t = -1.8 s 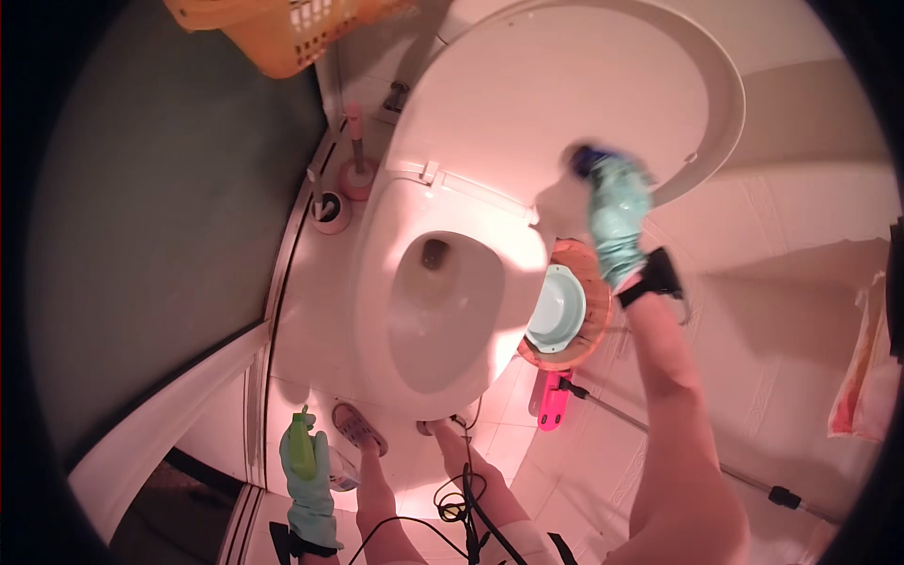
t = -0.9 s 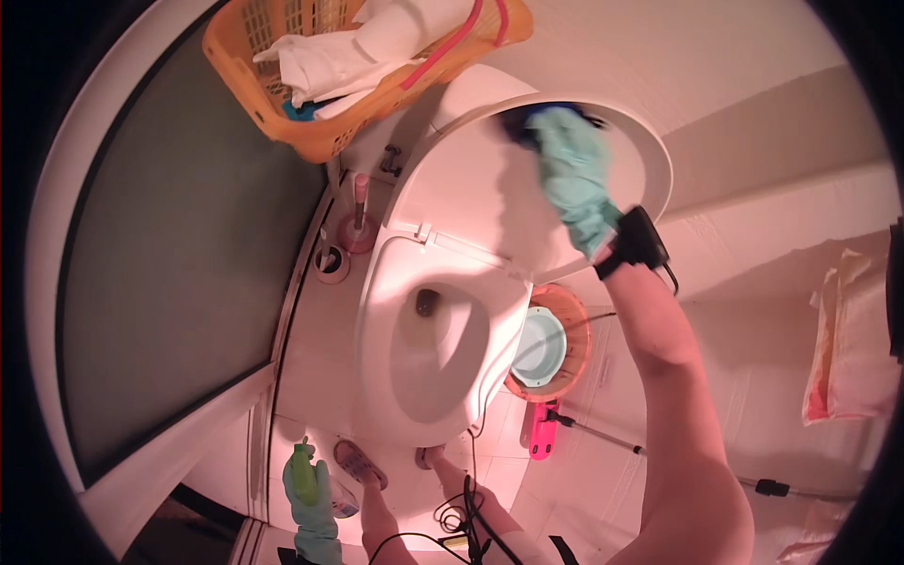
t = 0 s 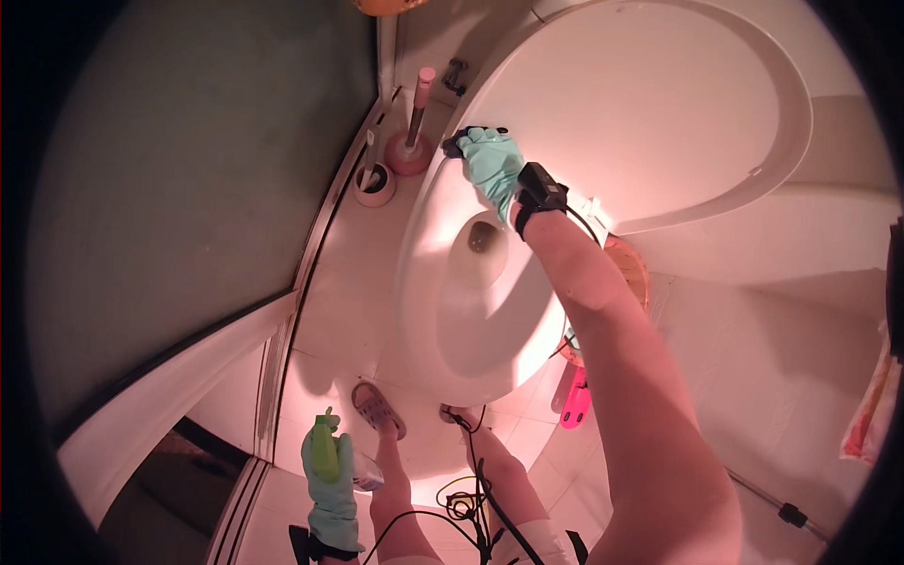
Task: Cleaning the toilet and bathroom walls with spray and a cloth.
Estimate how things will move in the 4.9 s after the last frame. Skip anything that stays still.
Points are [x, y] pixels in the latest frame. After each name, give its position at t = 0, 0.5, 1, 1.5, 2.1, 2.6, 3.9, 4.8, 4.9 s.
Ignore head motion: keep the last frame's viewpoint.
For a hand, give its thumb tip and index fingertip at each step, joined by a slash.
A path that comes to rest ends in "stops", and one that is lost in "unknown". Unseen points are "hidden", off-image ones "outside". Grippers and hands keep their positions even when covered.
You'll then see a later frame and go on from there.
dark blue cloth: [456, 143] [476, 132] [458, 148] [603, 211] [546, 359] [534, 395] [545, 202] [436, 352] [441, 302]
spray bottle with green trigger: [340, 458] [351, 462] [356, 453] [396, 406] [419, 399] [405, 439] [432, 365] [318, 472] [306, 471]
white toilet seat: [484, 294] [484, 294] [484, 294] [484, 294] [491, 288] [486, 303] [636, 128] stops
left hand: [346, 441]/[333, 421] [358, 442]/[346, 422] [361, 434]/[347, 414] [411, 404]/[404, 374] [435, 393]/[429, 362] [430, 431]/[419, 398] [457, 360]/[438, 288] [329, 461]/[311, 424] [318, 459]/[299, 423]
right hand: [461, 155]/[461, 149] [488, 127]/[483, 119] [461, 146]/[465, 141] [608, 214]/[605, 208] [556, 352]/[552, 342] [538, 388]/[538, 386] [561, 216]/[558, 199] [446, 363]/[443, 339] [455, 313]/[453, 290]

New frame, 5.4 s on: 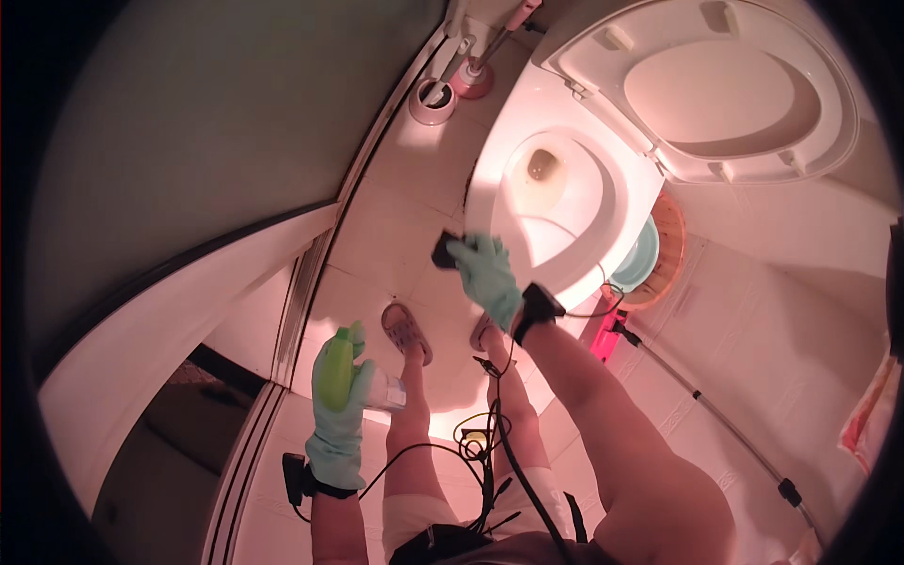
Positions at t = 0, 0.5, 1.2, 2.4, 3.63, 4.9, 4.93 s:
dark blue cloth: [448, 250] [655, 201] [636, 127] [649, 265] [769, 102] [806, 111] [811, 114]
spray bottle with green trigger: [355, 380] [392, 361] [383, 356] [320, 480] [239, 364] [701, 315] [690, 307]
left hand: [366, 365]/[349, 326] [379, 361]/[360, 322] [399, 346]/[376, 304] [330, 459]/[269, 398] [279, 326]/[236, 182] [706, 288]/[705, 179] [696, 280]/[694, 173]
right hand: [470, 255]/[459, 242] [625, 221]/[620, 216] [635, 140]/[637, 139] [658, 260]/[645, 257] [785, 105]/[779, 107] [808, 120]/[809, 127] [813, 121]/[815, 129]

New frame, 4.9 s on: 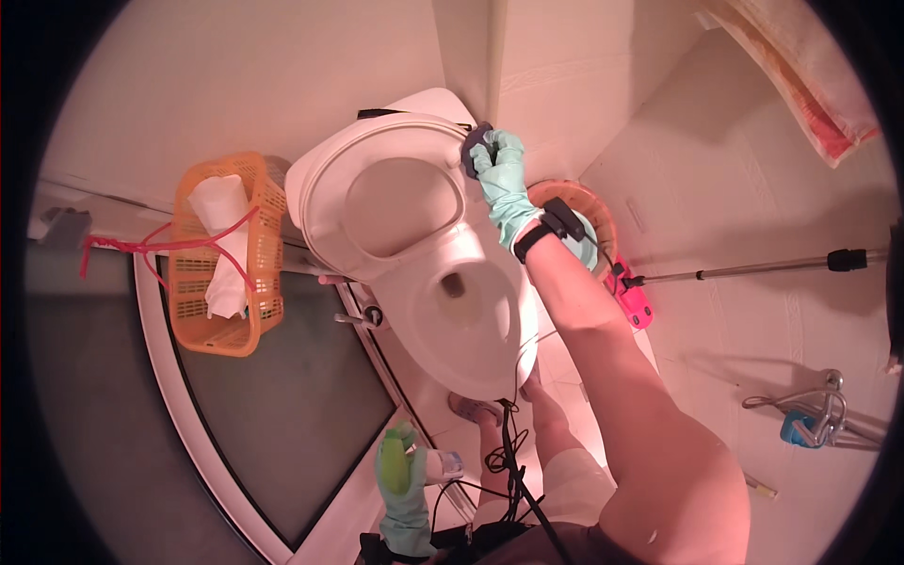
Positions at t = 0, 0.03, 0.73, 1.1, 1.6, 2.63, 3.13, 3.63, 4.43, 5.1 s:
dark blue cloth: [476, 147] [478, 146] [494, 165] [471, 152] [464, 157] [519, 167] [417, 192] [438, 148] [499, 185] [660, 314]
spray bottle with green trigger: [415, 465] [414, 464] [411, 453] [381, 476] [363, 498] [385, 450] [367, 472] [362, 461] [371, 455] [404, 427]
left hand: [420, 453]/[398, 429] [419, 451]/[397, 428] [415, 446]/[393, 422] [386, 463]/[363, 441] [357, 500]/[334, 481] [394, 441]/[374, 418] [369, 461]/[348, 440] [368, 449]/[346, 424] [376, 444]/[354, 418] [400, 416]/[371, 369]
right hand: [486, 149]/[494, 148] [486, 145]/[495, 143] [488, 156]/[499, 155] [462, 144]/[473, 140] [424, 176]/[426, 176] [511, 165]/[508, 167] [412, 182]/[415, 175] [416, 156]/[428, 147] [495, 170]/[492, 168] [689, 300]/[675, 288]

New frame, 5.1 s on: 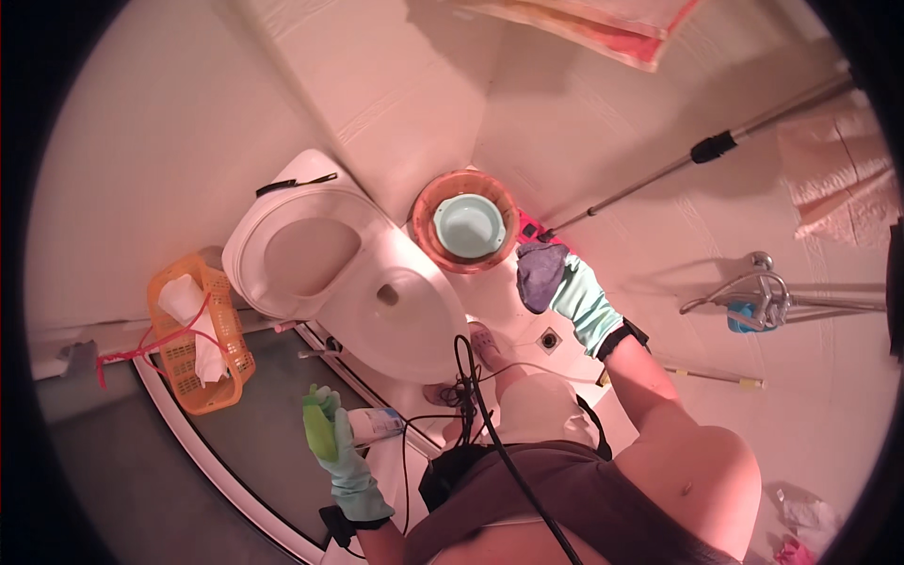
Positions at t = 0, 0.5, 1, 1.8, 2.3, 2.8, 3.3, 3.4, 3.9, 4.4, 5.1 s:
dark blue cloth: [540, 274] [621, 341] [596, 356] [446, 295] [383, 254] [251, 219] [259, 290] stops
spray bottle with green trigger: [345, 427] [358, 472] [350, 546] [409, 551] [399, 543] [395, 536] [410, 548] [416, 551] [412, 564] [421, 541] [399, 504]
toilet brush: [316, 352] [316, 352] [316, 352] [316, 352] [316, 352] [316, 352] [316, 352] [316, 352] [316, 352] [316, 352] [348, 361]
round toilet brush holder: [335, 345] [335, 345] [335, 345] [335, 345] [335, 345] [335, 345] [335, 345] [335, 345] [335, 345] [335, 345] [354, 354]
left hand: [339, 420]/[312, 397] [367, 462]/[331, 439] [346, 535]/[326, 524] [397, 545]/[376, 546] [386, 536]/[367, 536] [384, 527]/[369, 526] [400, 542]/[391, 540] [406, 546]/[398, 545] [411, 555]/[397, 550] [421, 528]/[409, 525] [402, 494]/[390, 490]
right hand: [539, 259]/[526, 254] [605, 366]/[610, 361] [608, 375]/[587, 367] [419, 297]/[410, 306] [364, 257]/[366, 259] [228, 231]/[225, 223] [299, 382]/[291, 380] [356, 415]/[346, 417] [360, 436]/[355, 425] [321, 387]/[317, 383] [342, 365]/[339, 361]

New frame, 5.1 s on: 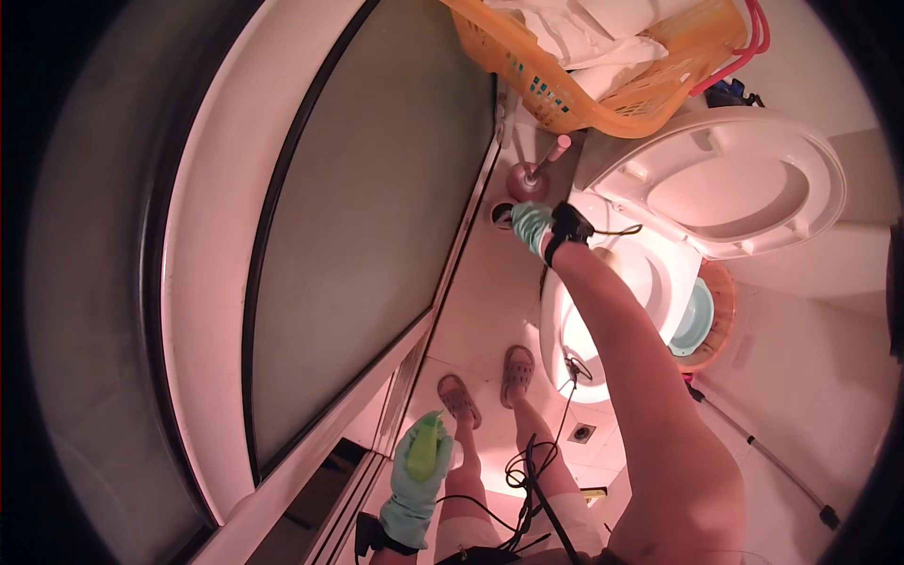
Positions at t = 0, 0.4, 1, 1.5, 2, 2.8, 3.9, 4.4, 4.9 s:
spray bottle with green trigger: [427, 448] [429, 465] outside outside outside [325, 555] [371, 496] [552, 194] [546, 179]
toilet brush: [508, 216] [475, 337] [412, 443] [387, 461] [428, 467] [410, 477] [497, 277] [658, 376] [652, 372]
round toilet brush holder: [503, 216] [455, 327] [400, 417] [386, 431] [427, 444] [428, 430] stops
pink plunger: [535, 174] [535, 174] [535, 174] [535, 174] [535, 174] [535, 174] [535, 174] [535, 174] [519, 155]
left hand: [451, 443]/[436, 417] [446, 464]/[431, 439] outside/[341, 563] outside outside/[339, 564] [321, 550]/[319, 541] [426, 482]/[418, 451] [577, 195]/[566, 160] [553, 180]/[547, 164]
right hand: [523, 217]/[528, 211] [484, 343]/[495, 345] [411, 462]/[423, 456] [381, 485]/[395, 476] [438, 486]/[441, 481] [417, 503]/[426, 497] [550, 310]/[550, 302] [693, 461]/[682, 447] [677, 460]/[669, 447]

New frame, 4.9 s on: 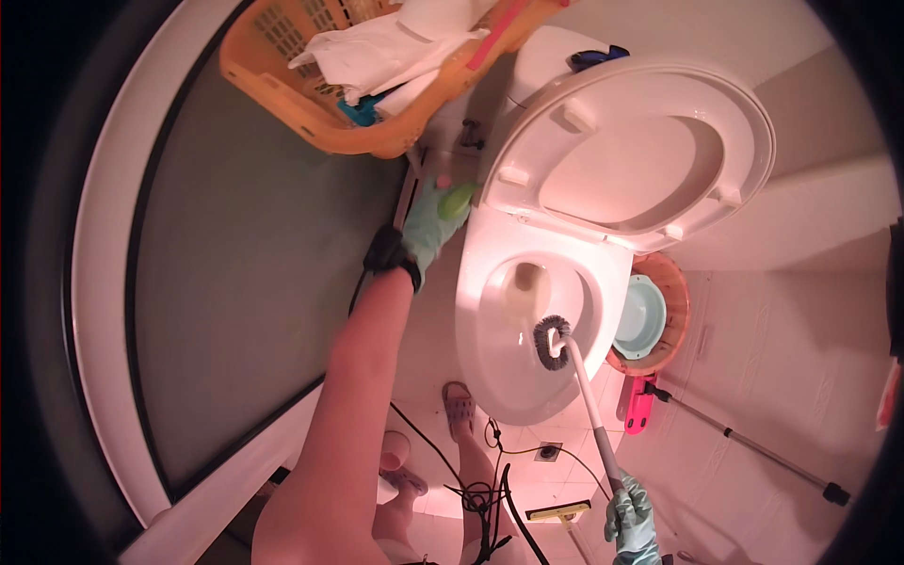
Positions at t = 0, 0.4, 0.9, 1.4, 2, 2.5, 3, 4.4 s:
spray bottle with green trigger: [452, 206] [386, 406] [296, 555] [279, 519] [329, 526] [388, 506] [355, 464] [299, 560]
toilet brush: [588, 397] [530, 485] outside outside outside [354, 519] [346, 506] [258, 491]
round toilet brush holder: [394, 451] [394, 451] [394, 451] [394, 451] [394, 451] [399, 474] [348, 430] [245, 486]
pink plunger: [444, 184] [395, 334] [332, 536] [284, 491] [271, 474] stops
left hand: [458, 207]/[452, 190] [395, 391]/[385, 368] [287, 546]/[289, 545] [272, 518]/[268, 514] [331, 522]/[325, 513] [398, 490]/[401, 489] [349, 454]/[352, 447] [300, 552]/[289, 543]
right hand: [621, 493]/[613, 477] [587, 533]/[580, 513] outside outside [435, 564]/[447, 551] [464, 529]/[474, 521] [453, 516]/[466, 507] [363, 533]/[367, 521]

